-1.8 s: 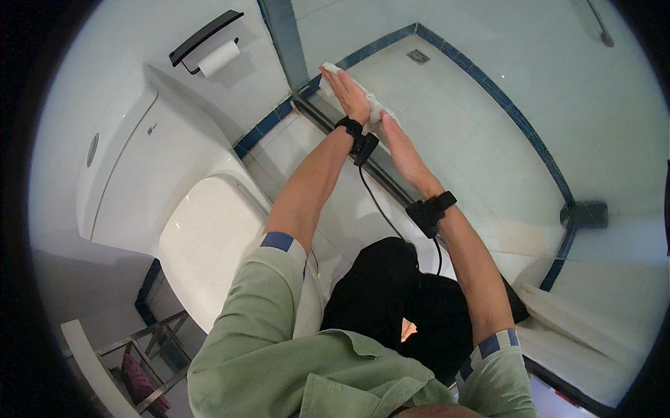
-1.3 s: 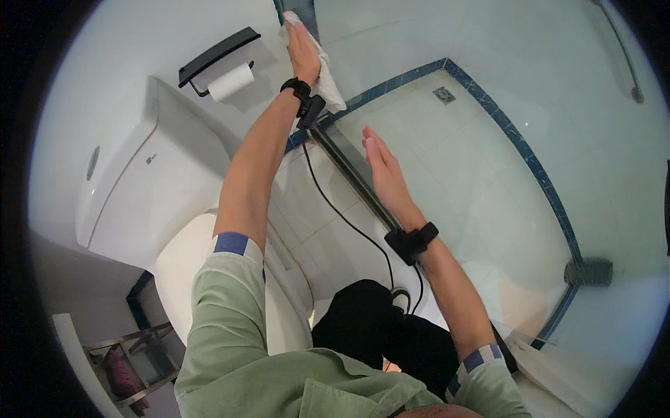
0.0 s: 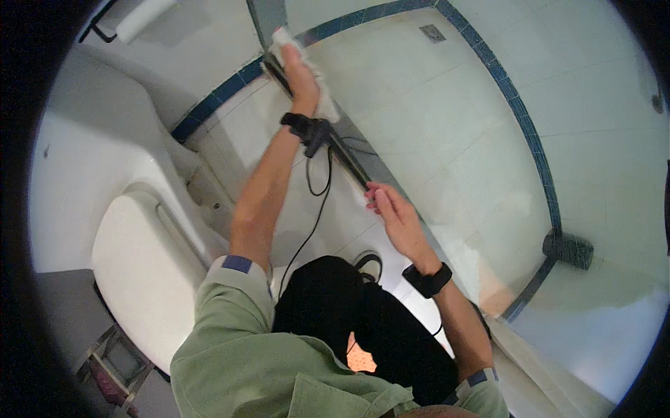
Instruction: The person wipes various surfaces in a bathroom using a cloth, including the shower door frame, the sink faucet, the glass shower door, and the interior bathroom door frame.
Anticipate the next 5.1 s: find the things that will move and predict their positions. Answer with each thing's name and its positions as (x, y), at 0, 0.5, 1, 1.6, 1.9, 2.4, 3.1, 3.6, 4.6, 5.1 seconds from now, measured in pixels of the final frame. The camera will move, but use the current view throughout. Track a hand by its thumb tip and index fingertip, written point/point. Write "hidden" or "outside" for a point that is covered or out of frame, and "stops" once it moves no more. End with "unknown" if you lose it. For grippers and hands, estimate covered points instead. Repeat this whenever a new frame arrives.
white cloth: (308, 75) (326, 101) (376, 64) (363, 154) (390, 144) (370, 161) (423, 214) (360, 167) (378, 186) (456, 220)
left hand: (295, 43)/(292, 36) (314, 84)/(311, 79) (410, 92)/(397, 43) (348, 132)/(342, 131) (415, 158)/(390, 122) (379, 158)/(360, 139) (432, 247)/(457, 250) (357, 182)/(369, 186) (379, 194)/(391, 205) (439, 233)/(467, 251)
right hand: (378, 194)/(370, 186) (385, 183)/(378, 178) (400, 183)/(389, 185) (406, 211)/(395, 216) (411, 212)/(401, 217) (403, 222)/(392, 225) (418, 239)/(413, 236) (395, 236)/(395, 231) (400, 244)/(398, 242) (416, 229)/(413, 219)

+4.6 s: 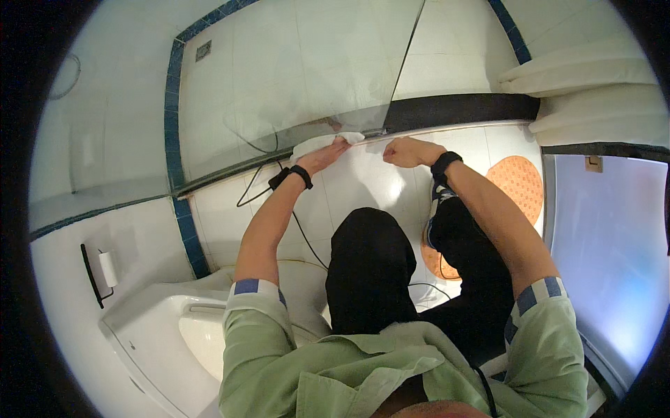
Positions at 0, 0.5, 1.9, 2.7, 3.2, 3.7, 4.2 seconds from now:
white cloth: (325, 144) (346, 102) hidden (300, 140) hidden (159, 119) (261, 128)
left hand: (333, 147)/(352, 141) (357, 128)/(393, 106) unknown
right hand: (386, 158)/(388, 157) (352, 145)/(347, 139) unknown

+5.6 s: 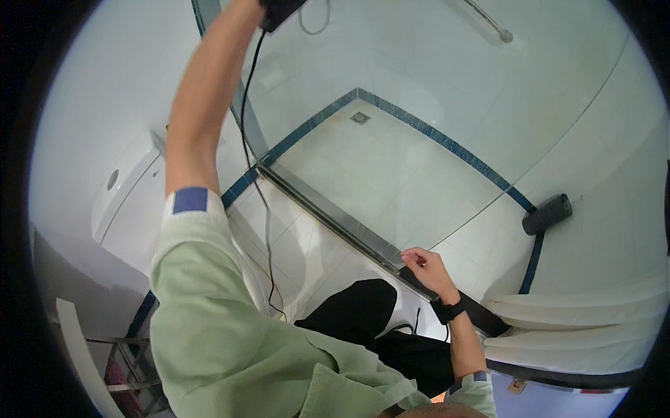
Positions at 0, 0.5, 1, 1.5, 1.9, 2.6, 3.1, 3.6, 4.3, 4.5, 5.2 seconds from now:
white cloth: hidden (343, 168) (316, 202) (269, 93) outside (451, 148) (462, 102) (403, 105) (436, 116) (441, 121) (475, 139)
left hand: outside (359, 185)/(367, 172) (295, 181)/(296, 181) (241, 73)/(238, 70) outside (458, 182)/(490, 165) (475, 145)/(485, 122) (416, 142)/(433, 142) (436, 148)/(448, 134) (441, 154)/(455, 145) (477, 163)/(496, 155)
right hand: (402, 258)/(400, 255) (400, 266)/(399, 263) (394, 282)/(393, 279) (414, 246)/(411, 244) (440, 250)/(433, 247) (529, 215)/(520, 212) (518, 243)/(510, 241) (496, 281)/(491, 280) (484, 296)/(479, 296) (486, 296)/(482, 296) (517, 170)/(499, 166)

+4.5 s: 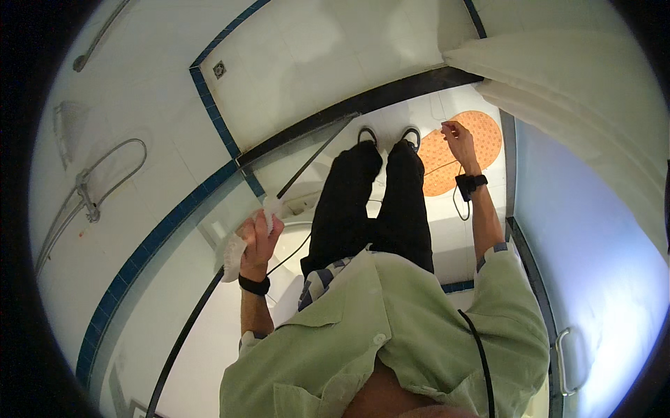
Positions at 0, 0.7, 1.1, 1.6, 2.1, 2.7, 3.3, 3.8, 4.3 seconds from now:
white cloth: (247, 236) (261, 206) (192, 274) hidden hidden hidden hidden (210, 291) (337, 136)
left hand: (268, 216)/(263, 212) (282, 204)/(279, 181) (226, 264)/(208, 260) unknown
right hand: (444, 126)/(443, 123) (299, 198)/(292, 181) (223, 268)/(219, 233) unknown

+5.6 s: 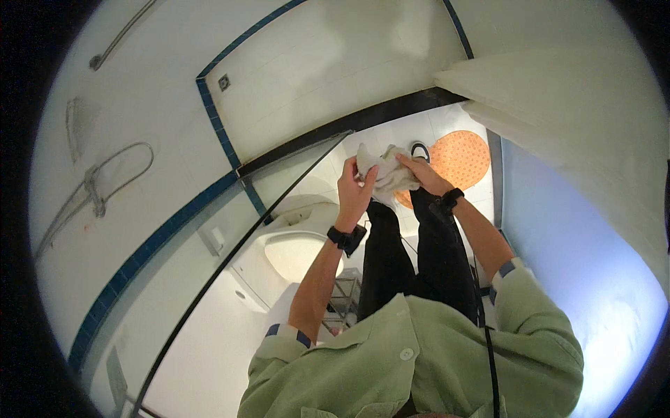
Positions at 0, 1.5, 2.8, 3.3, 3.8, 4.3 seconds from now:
white cloth: (387, 173) (273, 118) (189, 167) (208, 159) (221, 214) (197, 339)
left hand: (375, 166)/(363, 156) (276, 129)/(254, 128) (195, 178)/(183, 187) (200, 178)/(188, 201) (218, 241)/(208, 262) (203, 371)/(189, 397)
right hand: (399, 155)/(396, 163) (287, 98)/(291, 78) (189, 146)/(190, 152) (201, 166)/(223, 170) (226, 191)/(226, 187) (226, 318)/(219, 315)

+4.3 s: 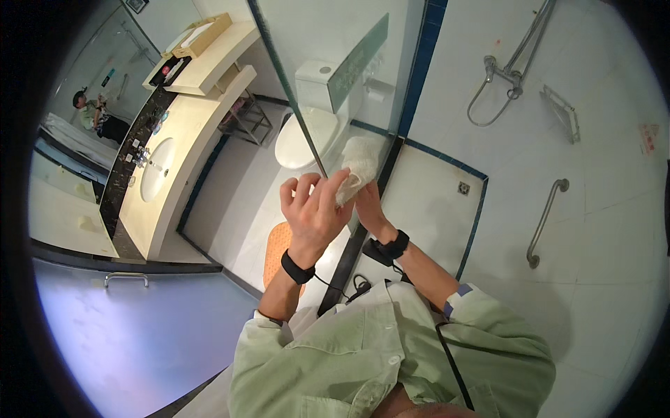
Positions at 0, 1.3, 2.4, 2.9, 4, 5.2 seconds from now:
white cloth: (357, 169) outside outside outside outside outside
left hand: (346, 187)/(344, 174) (322, 138)/(301, 108) (312, 146)/(274, 146) (309, 140)/(264, 174) (304, 141)/(261, 173) (372, 22)/(353, 1)

